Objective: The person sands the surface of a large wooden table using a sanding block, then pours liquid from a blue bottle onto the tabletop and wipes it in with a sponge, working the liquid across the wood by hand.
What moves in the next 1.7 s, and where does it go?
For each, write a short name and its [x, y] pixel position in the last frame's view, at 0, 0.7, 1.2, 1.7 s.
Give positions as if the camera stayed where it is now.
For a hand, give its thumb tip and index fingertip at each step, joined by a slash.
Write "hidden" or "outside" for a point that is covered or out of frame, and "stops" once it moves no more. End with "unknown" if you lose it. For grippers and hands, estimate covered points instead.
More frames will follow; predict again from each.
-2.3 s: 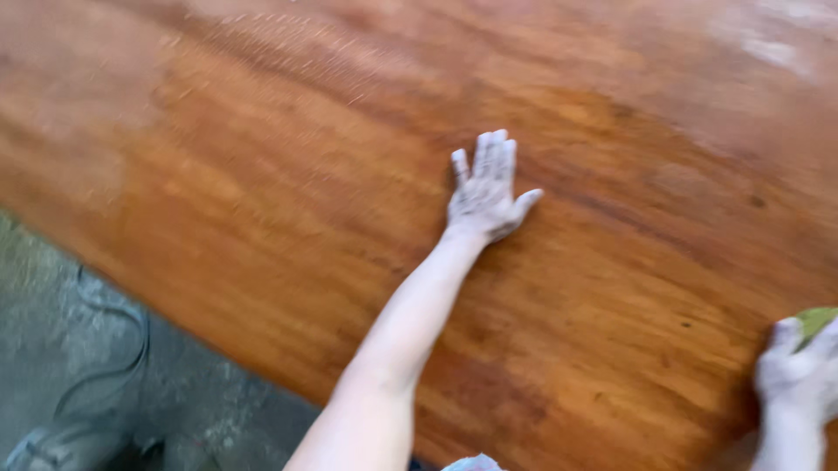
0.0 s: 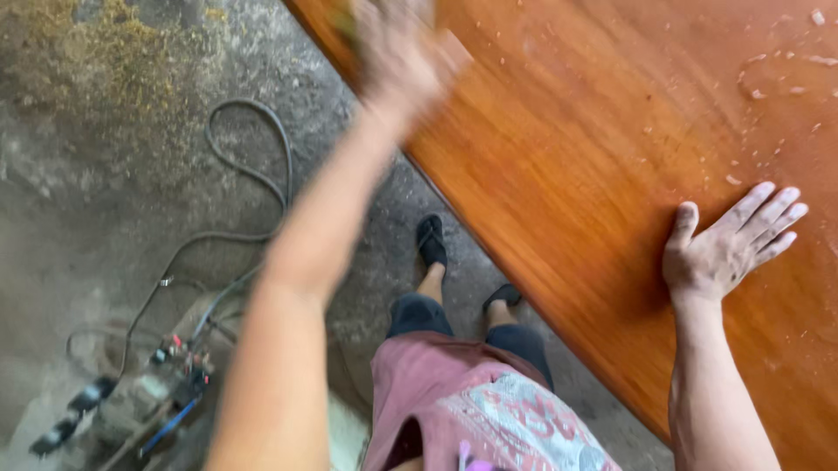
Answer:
yellow-green sanding sponge: hidden outside outside [529, 117]
right hand: [689, 200]/[770, 182] [701, 217]/[755, 193] [697, 217]/[751, 193] [692, 210]/[749, 183]

